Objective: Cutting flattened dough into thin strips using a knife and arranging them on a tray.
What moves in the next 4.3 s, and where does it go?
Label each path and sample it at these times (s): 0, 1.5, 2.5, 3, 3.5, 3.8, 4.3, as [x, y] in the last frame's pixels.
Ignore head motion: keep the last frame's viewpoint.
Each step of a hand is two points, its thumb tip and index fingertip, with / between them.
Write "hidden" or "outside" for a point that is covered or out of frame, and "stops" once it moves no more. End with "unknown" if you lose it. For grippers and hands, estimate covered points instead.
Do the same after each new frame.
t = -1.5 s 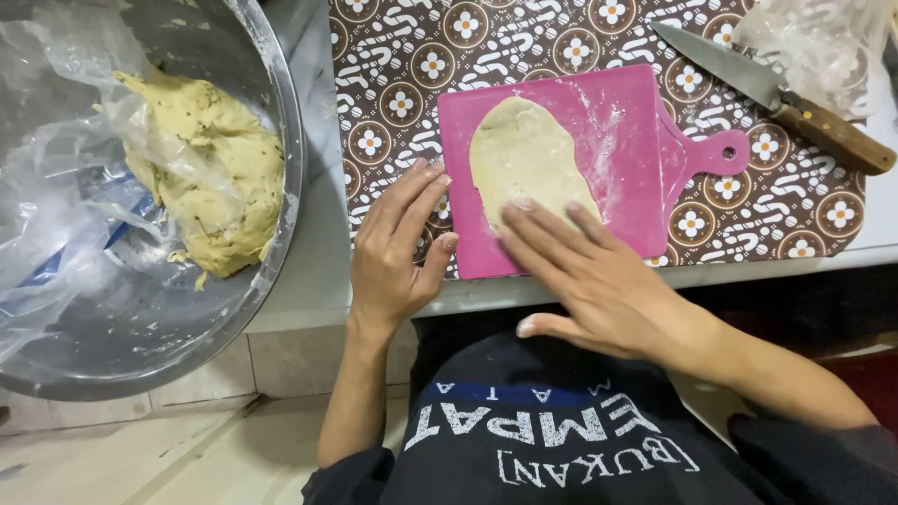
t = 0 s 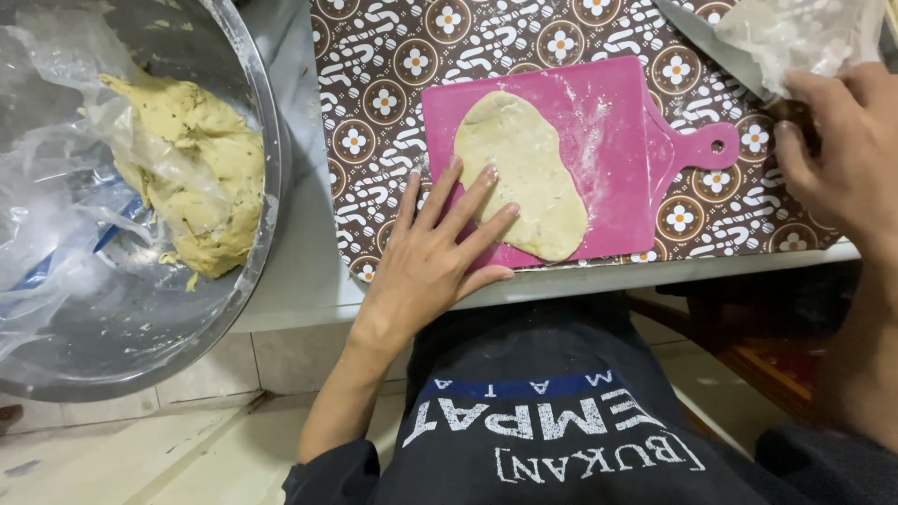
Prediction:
kitchen knife with wooden handle: [769, 95] [613, 78] [633, 133] [571, 186] [569, 189] stops
left hand: [516, 276]/[516, 204] [576, 192]/[514, 99] [504, 244]/[503, 180] [551, 217]/[511, 138] [546, 204]/[518, 132] [550, 220]/[527, 149] [553, 230]/[530, 153]
right hand: [786, 127]/[797, 76] [620, 105]/[638, 85] [633, 178]/[667, 139] [624, 255]/[597, 177] [625, 271]/[591, 176] [625, 267]/[588, 172] [617, 268]/[582, 179]

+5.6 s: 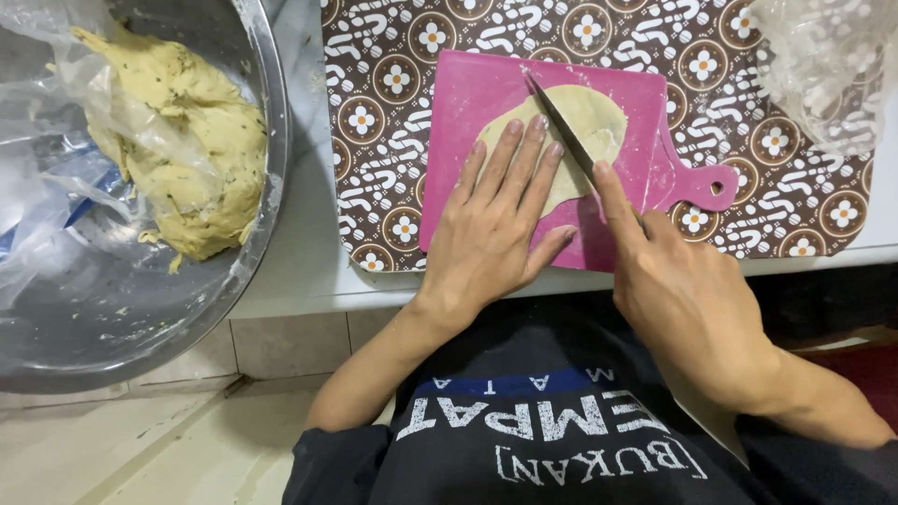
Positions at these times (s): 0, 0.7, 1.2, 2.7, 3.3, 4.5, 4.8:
kitchen knife with wooden handle: [591, 171] [593, 173] [621, 186] [595, 174] [577, 143] [688, 124] [611, 68]
right hand: [635, 259]/[606, 165] [631, 258]/[607, 171] [647, 264]/[643, 174] [644, 259]/[606, 164] [610, 221]/[584, 125] [657, 164]/[681, 128] [597, 119]/[628, 112]

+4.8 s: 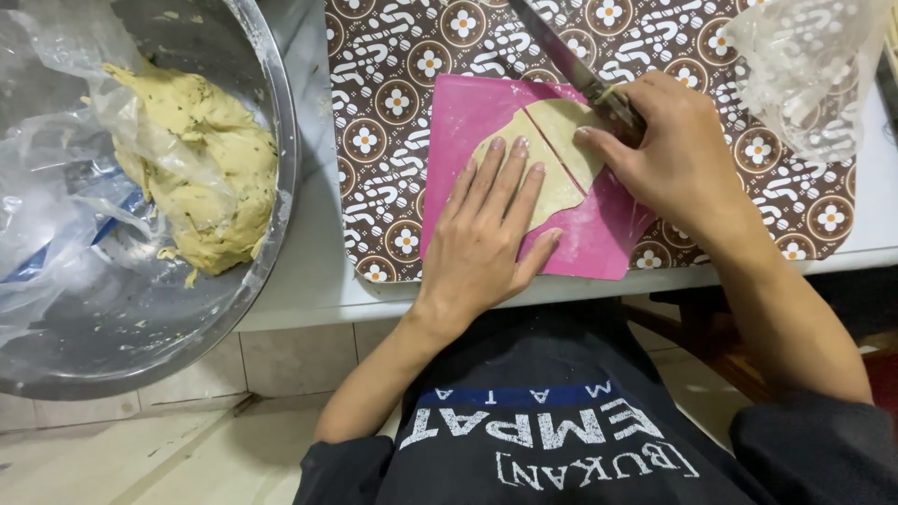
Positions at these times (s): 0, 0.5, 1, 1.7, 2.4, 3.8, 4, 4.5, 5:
kitchen knife with wooden handle: [592, 87] [608, 69] [639, 57] [603, 65] [656, 129] [621, 70] [603, 131] [564, 212] [556, 214]
half-round dough offcut: [568, 135] [587, 138] [590, 151] [566, 150] [84, 147] [209, 176] stops
left hand: [560, 230]/[540, 164] [545, 219]/[528, 158] [540, 216]/[563, 157] [522, 216]/[557, 156] [93, 170]/[94, 178] [509, 244]/[494, 199] [514, 247]/[500, 203] [518, 250]/[509, 198] [518, 249]/[513, 197]
right hand: [582, 134]/[610, 127] [603, 128]/[620, 130] [625, 138]/[607, 133] [582, 124]/[562, 118] [665, 174]/[666, 209] [634, 109]/[634, 78] [628, 174]/[613, 120] [602, 270]/[570, 199] [603, 276]/[564, 207]

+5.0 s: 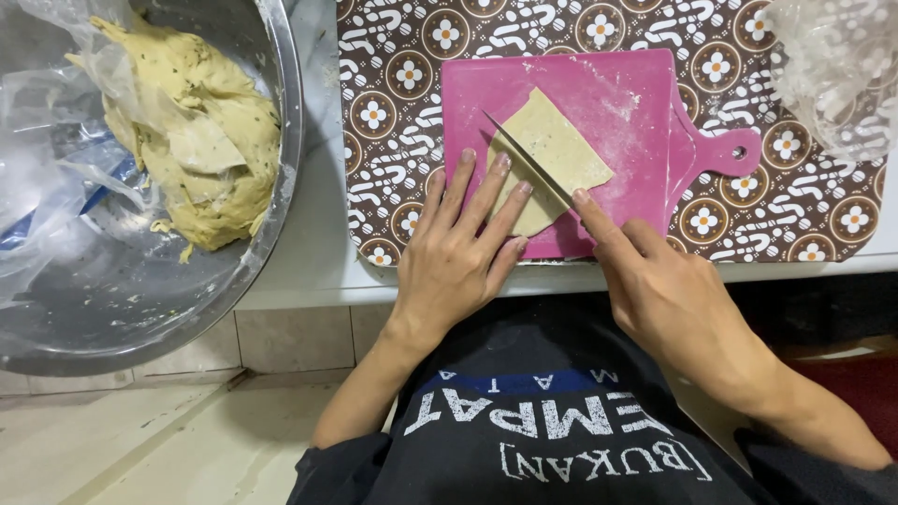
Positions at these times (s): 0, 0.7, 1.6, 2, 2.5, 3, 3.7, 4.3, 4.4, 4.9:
kitchen knife with wooden handle: [571, 203] [565, 197] [540, 169] [539, 167] [594, 211] [579, 213] [575, 210] [551, 183] [543, 175] [609, 164]
right hand: [616, 270]/[581, 197] [617, 268]/[574, 191] [592, 237]/[545, 159] [588, 233]/[545, 156] [644, 286]/[609, 204] [631, 282]/[588, 210] [632, 281]/[582, 205] [602, 251]/[558, 177] [592, 243]/[551, 167] [650, 226]/[625, 143]

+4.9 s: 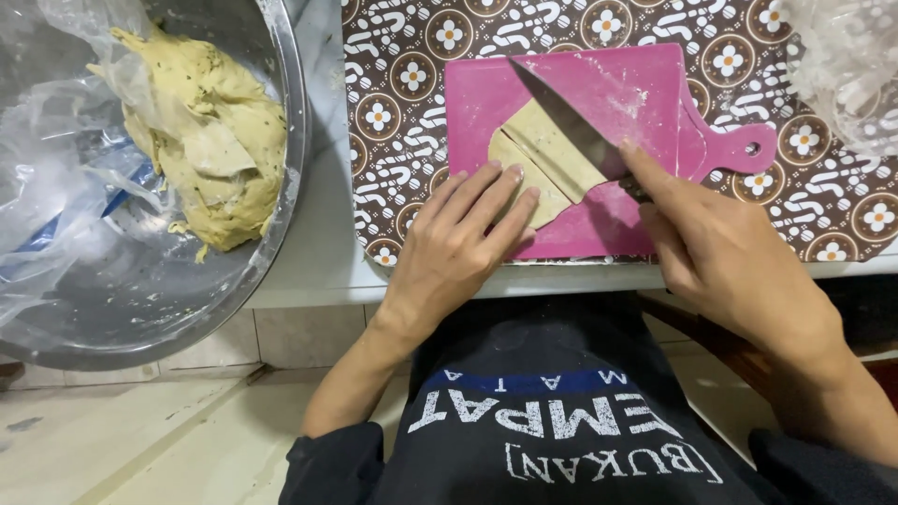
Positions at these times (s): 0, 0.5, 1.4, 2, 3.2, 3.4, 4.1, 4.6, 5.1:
kitchen knife with wooden handle: [613, 163] [580, 186] [652, 113] [652, 101] [684, 128] [673, 108] [666, 69] [537, 52] [607, 81]
pink cutting board: [565, 153] [565, 153] [565, 153] [565, 153] [565, 153] [565, 155] [561, 166] [558, 189] [549, 156]
half-round dough offcut: [526, 182] [522, 183] [515, 179] [401, 187] [156, 132] stops
left hand: [535, 232]/[533, 192] [525, 231]/[519, 191] [498, 209]/[514, 179] [387, 197]/[365, 166] [504, 172]/[499, 110] [501, 166]/[489, 110] [497, 209]/[480, 173] [530, 315]/[517, 264] [568, 277]/[549, 205]
right hand: [657, 226]/[629, 142] [623, 244]/[586, 167] [671, 161]/[669, 77] [671, 154]/[671, 69] [688, 166]/[703, 170] [683, 151]/[693, 138] [681, 107]/[702, 121] [559, 80]/[564, 82] [636, 127]/[651, 107]

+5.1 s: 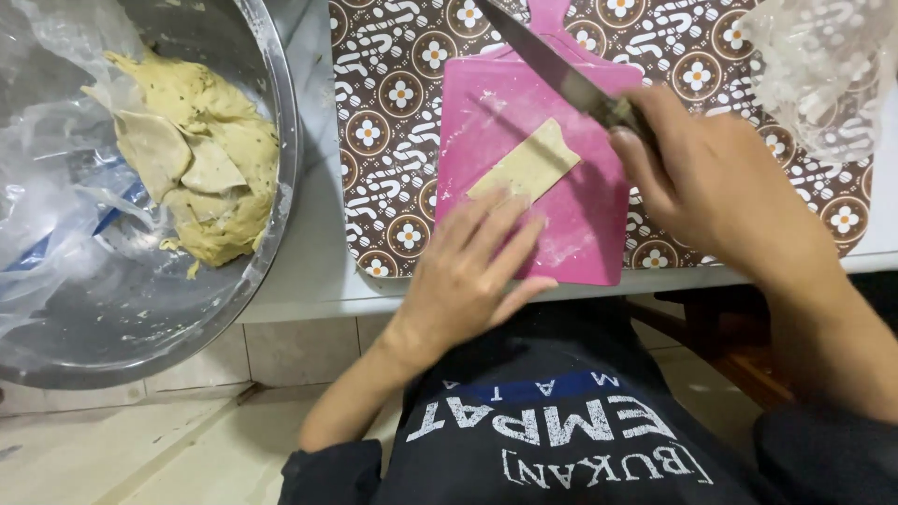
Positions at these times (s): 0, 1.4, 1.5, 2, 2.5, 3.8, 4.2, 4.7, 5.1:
kitchen knife with wooden handle: [589, 98] [581, 171] [576, 168] [576, 156] [698, 120] [705, 123] [683, 131] [613, 179] [619, 176]
thin dough strip: hidden hidden hidden [568, 126] [583, 137] [573, 111] [462, 94] hidden hidden
left hand: [558, 285]/[538, 216] [559, 261]/[558, 171] [560, 260]/[558, 172] [556, 262]/[555, 176] [566, 164]/[572, 115] [553, 101]/[537, 133] [433, 89]/[452, 78] [5, 159]/outside [240, 232]/[218, 201]
right hand: [618, 141]/[631, 122] [625, 242]/[597, 164] [609, 236]/[590, 158] [599, 214]/[591, 140] [722, 182]/[723, 95] [722, 182]/[727, 95] [705, 191]/[705, 108] [650, 235]/[627, 159] [651, 235]/[633, 157]

